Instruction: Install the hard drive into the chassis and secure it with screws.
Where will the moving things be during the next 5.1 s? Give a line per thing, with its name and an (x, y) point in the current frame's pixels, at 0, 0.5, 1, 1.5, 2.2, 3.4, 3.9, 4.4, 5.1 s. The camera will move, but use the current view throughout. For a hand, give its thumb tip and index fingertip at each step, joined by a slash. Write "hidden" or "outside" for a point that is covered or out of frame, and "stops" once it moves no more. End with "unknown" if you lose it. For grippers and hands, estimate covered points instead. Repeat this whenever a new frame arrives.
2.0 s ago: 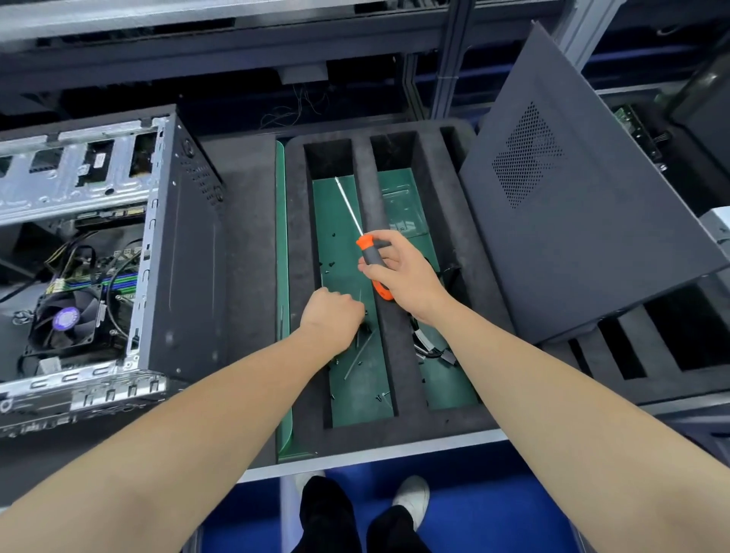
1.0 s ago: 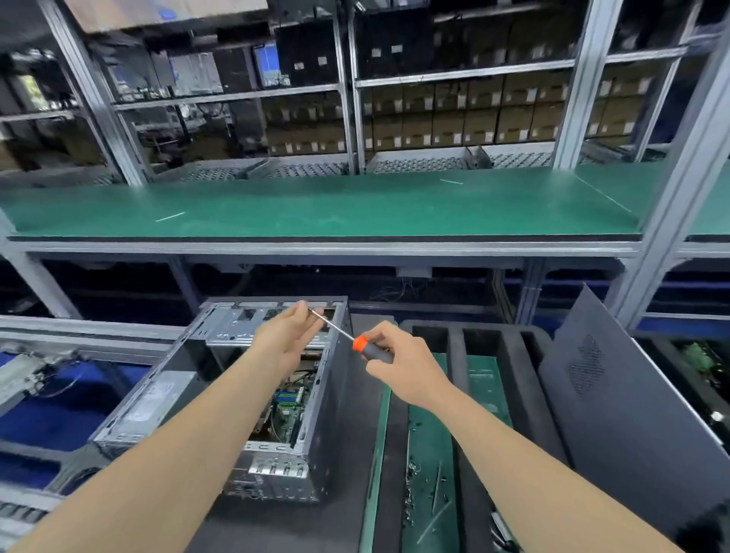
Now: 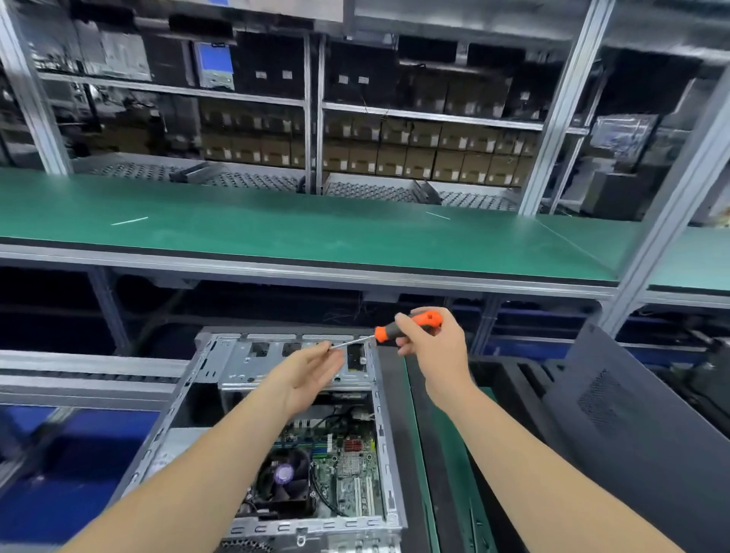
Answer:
orange and black screwdriver: (383, 334) (388, 313) (383, 312) (370, 311) (366, 315) (363, 317) (361, 319) (368, 315) (375, 317)
left hand: (331, 349)/(336, 350) (333, 407)/(345, 427) (311, 394)/(338, 406) (319, 378)/(351, 370) stops
right hand: (399, 320)/(412, 317) (402, 289)/(415, 291) (383, 287)/(395, 286) (366, 286)/(379, 281) (360, 290)/(372, 284) (353, 298)/(359, 295) (362, 306)/(353, 303) (352, 281)/(369, 289) (354, 275)/(386, 289)

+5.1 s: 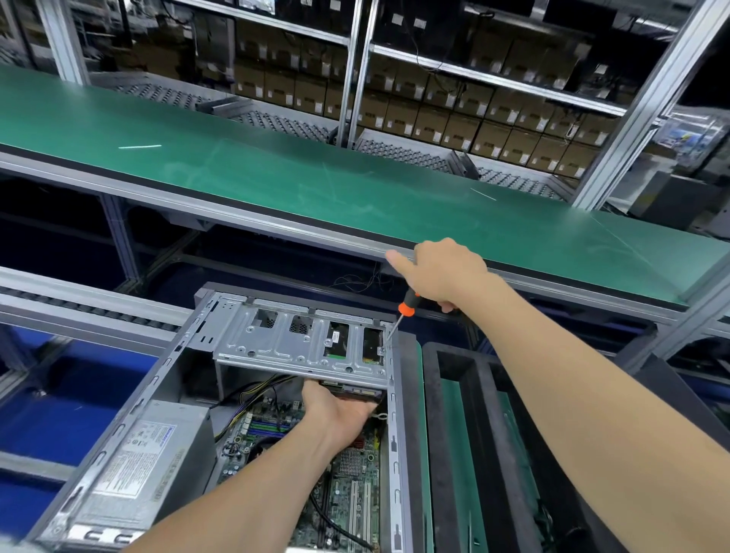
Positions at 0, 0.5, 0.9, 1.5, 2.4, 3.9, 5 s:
left hand: (330, 363)/(364, 359) (328, 362)/(364, 361) (327, 364)/(363, 362) (327, 360)/(363, 360) (329, 362)/(363, 362) (329, 361)/(364, 361) (377, 350)/(377, 349)
right hand: (391, 254)/(426, 277) (376, 261)/(421, 280) (396, 294)/(390, 288) (405, 295)/(396, 285) (391, 256)/(415, 273) (387, 263)/(405, 270) (374, 276)/(388, 273)

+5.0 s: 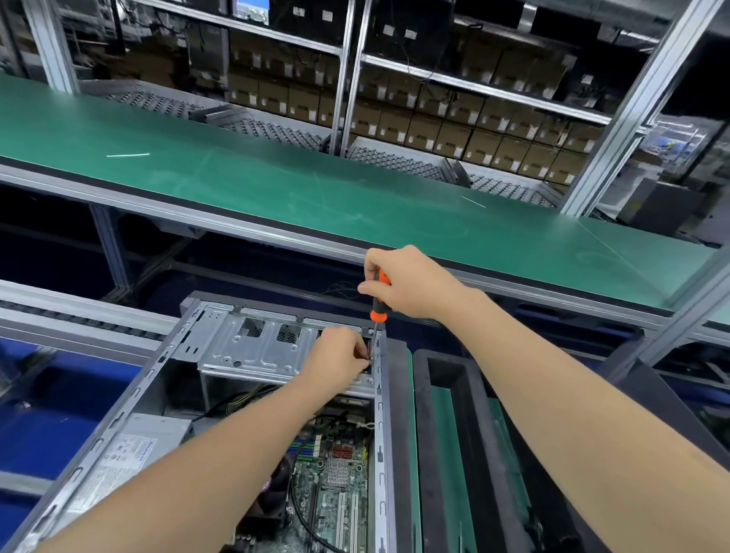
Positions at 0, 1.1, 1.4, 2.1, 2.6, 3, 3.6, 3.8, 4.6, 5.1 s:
orange and black screwdriver: (379, 315) (385, 316) (392, 314) (385, 318) (437, 359) (445, 399) (448, 392) (466, 386) (518, 458) (517, 463)
left hand: (365, 358)/(365, 357) (370, 357)/(368, 356) (370, 356)/(369, 361) (369, 358)/(370, 360) (343, 338)/(366, 334) (355, 341)/(367, 341) (377, 347)/(381, 354) (407, 349)/(403, 362) (449, 541)/(447, 536) outside
right hand: (360, 284)/(374, 282) (376, 294)/(386, 292) (377, 274)/(404, 283) (384, 299)/(382, 296) (461, 362)/(465, 367) (472, 414)/(472, 421) (476, 403)/(476, 408) (492, 399)/(492, 403) (537, 474)/(542, 478) (536, 478)/(543, 486)

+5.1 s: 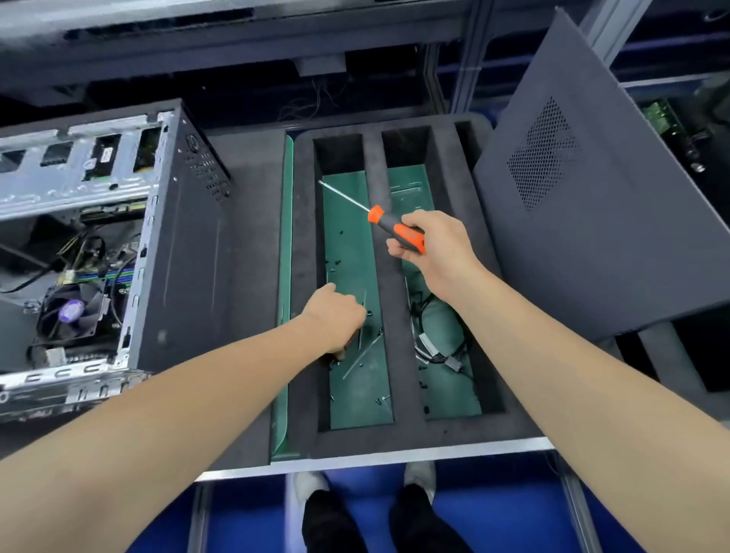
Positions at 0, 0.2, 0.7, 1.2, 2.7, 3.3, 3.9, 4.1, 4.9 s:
orange and black screwdriver: (378, 216) (372, 220) (374, 222) (377, 220) (377, 173) (208, 77) (116, 59) (87, 52) (62, 36)
left hand: (338, 348)/(342, 335) (361, 369)/(349, 348) (333, 304)/(357, 315) (330, 333)/(339, 326) (339, 274)/(336, 264) (51, 97)/(60, 99) (15, 105)/(21, 115) (47, 128)/(43, 137) (79, 176)/(127, 204)
right hand: (404, 225)/(408, 230) (398, 227)/(404, 233) (400, 228)/(402, 233) (405, 227)/(407, 231) (410, 180)/(411, 185) (245, 39)/(257, 45) (140, 22)/(162, 2) outside outside

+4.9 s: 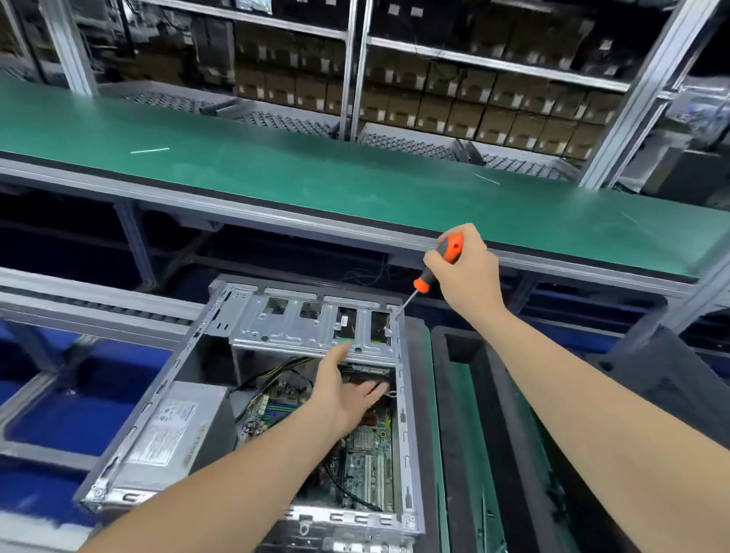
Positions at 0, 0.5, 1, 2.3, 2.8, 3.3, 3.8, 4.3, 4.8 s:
orange and black screwdriver: (422, 284) (410, 285) (405, 284) (396, 282) (395, 284) stops
left hand: (354, 343)/(343, 359) (365, 341)/(372, 351) (366, 343)/(368, 350) (363, 342)/(366, 351) (364, 343)/(367, 352) (363, 342)/(360, 355) (365, 343)/(370, 351) stops
right hand: (436, 254)/(445, 250) (412, 253)/(423, 248) (401, 254)/(412, 244) (384, 255)/(392, 247) (390, 262)/(389, 260) (402, 265)/(392, 259) (395, 268)/(387, 263) (399, 268)/(388, 259) (398, 268)/(392, 256)

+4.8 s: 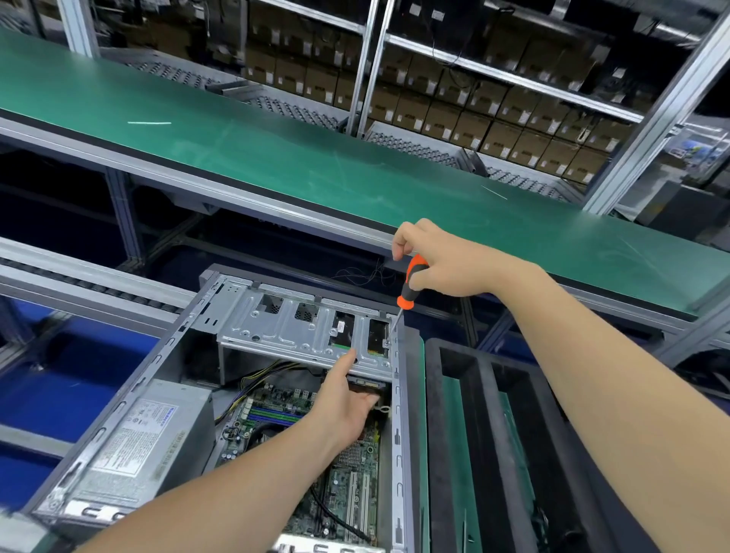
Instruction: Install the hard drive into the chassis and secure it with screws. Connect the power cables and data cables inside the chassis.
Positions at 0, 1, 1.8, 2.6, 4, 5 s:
orange and black screwdriver: (406, 301) (412, 299) (405, 300) (408, 299) (462, 449) (432, 529)
left hand: (362, 352)/(364, 362) (357, 372)/(328, 379) (378, 342)/(382, 343) (387, 335)/(383, 340) (463, 387)/(472, 371) (434, 467)/(445, 458)
right hand: (408, 279)/(402, 266) (395, 253)/(423, 262) (400, 271)/(402, 263) (410, 281)/(404, 269) (459, 473)/(467, 463) outside

